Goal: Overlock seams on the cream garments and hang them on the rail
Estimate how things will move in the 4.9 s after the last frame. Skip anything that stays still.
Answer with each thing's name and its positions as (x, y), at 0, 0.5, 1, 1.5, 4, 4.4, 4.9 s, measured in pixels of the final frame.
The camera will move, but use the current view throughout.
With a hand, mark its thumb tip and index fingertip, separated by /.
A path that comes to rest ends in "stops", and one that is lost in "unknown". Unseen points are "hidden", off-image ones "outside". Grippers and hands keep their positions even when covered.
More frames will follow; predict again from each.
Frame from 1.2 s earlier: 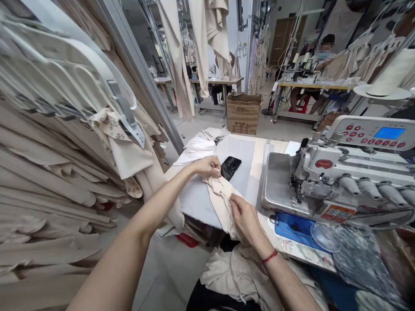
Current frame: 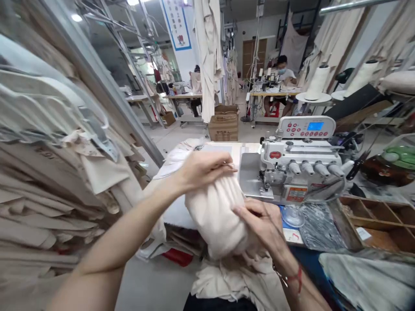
cream garment: (226, 233) (242, 222) (258, 233) (261, 229) (237, 212) (246, 207) (255, 201)
left hand: (234, 171)/(227, 172) (253, 185)/(252, 187) (265, 201)/(273, 190) (264, 200)/(273, 190) unknown
right hand: (232, 209)/(235, 224) (251, 212)/(260, 230) (268, 224)/(273, 245) (270, 223)/(267, 239) (265, 226)/(259, 237) unknown

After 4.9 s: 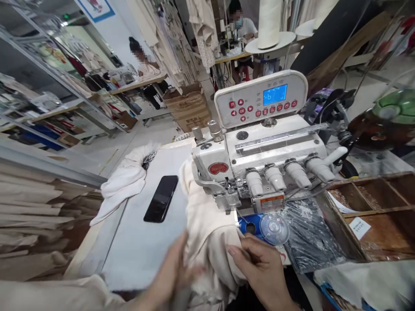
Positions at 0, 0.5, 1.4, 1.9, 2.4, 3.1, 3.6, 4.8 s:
cream garment: (207, 242) (171, 263) (172, 248) (182, 245) (152, 259) (164, 253) (165, 252) outside
right hand: (229, 240)/(234, 264) (227, 250)/(223, 268) (234, 249)/(233, 265) (221, 265)/(238, 292) (221, 281)/outside (222, 243)/(241, 271) (235, 309)/outside outside

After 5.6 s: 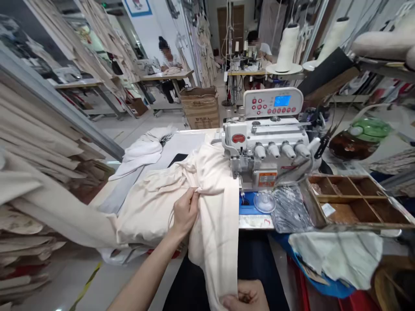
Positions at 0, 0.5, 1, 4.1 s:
cream garment: (185, 197) (198, 179) (188, 173) (157, 200)
left hand: (197, 191)/(201, 196) (207, 147)/(207, 152) (230, 194)/(239, 188) (220, 197)/(226, 188)

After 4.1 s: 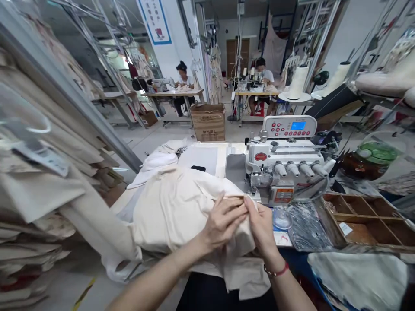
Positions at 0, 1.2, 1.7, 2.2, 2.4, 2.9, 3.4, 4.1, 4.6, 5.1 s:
small white care label: (53, 162) (53, 162) (53, 162) (53, 162) (53, 162) (53, 162) (53, 162) (53, 162) (38, 148) (230, 205)
left hand: (240, 212)/(246, 203) (242, 218)/(244, 211) (248, 211)/(248, 214) (250, 192)/(241, 194) (246, 191)/(236, 194) (245, 184)/(236, 188) (250, 203)/(260, 191) (239, 196)/(242, 181) (64, 144)/(33, 163) (226, 211)/(231, 212)
right hand: (248, 195)/(246, 209) (237, 233)/(235, 237) (237, 244)/(232, 253) (237, 216)/(239, 217) (242, 209)/(242, 222) (240, 213)/(247, 231) (249, 222)/(259, 244) (249, 215)/(249, 228) unknown

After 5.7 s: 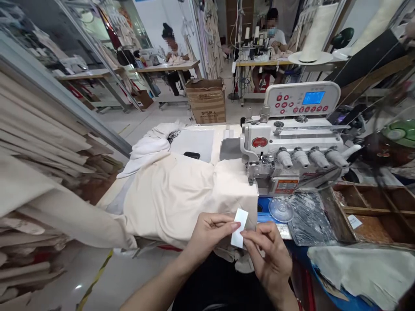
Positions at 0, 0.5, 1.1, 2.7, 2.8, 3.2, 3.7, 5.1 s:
cream garment: (185, 197) (185, 197) (185, 197) (182, 207) (182, 208) (182, 200) (181, 197) (193, 210)
small white care label: (239, 228) (248, 223) (247, 227) hidden hidden hidden hidden hidden
left hand: (241, 225)/(241, 231) (251, 234)/(248, 226) (247, 230)/(244, 231) (239, 177)/(237, 180) (239, 174)/(237, 176) (212, 210)/(202, 199) (191, 215)/(197, 213) (229, 142)/(215, 157)
right hand: (249, 235)/(241, 233) (253, 227)/(249, 236) (257, 228)/(255, 232) (254, 191)/(254, 185) (256, 193)/(255, 187) (253, 234)/(261, 224) (262, 244)/(256, 243) unknown

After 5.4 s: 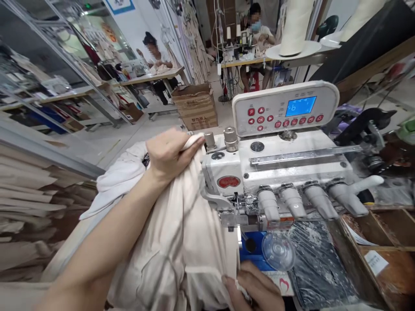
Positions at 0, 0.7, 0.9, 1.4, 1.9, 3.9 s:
cream garment: (178, 233) (169, 254) (172, 234) (184, 237) (187, 243) (177, 208)
left hand: (204, 134)/(184, 149) (115, 227)/(116, 203) (221, 253)/(226, 252) (223, 261)/(237, 253) unknown
right hand: (229, 275)/(221, 283) (222, 272)/(231, 309) (224, 276)/(223, 296) (231, 277)/(231, 298) (225, 277)/(228, 309) (235, 262)/(244, 240)

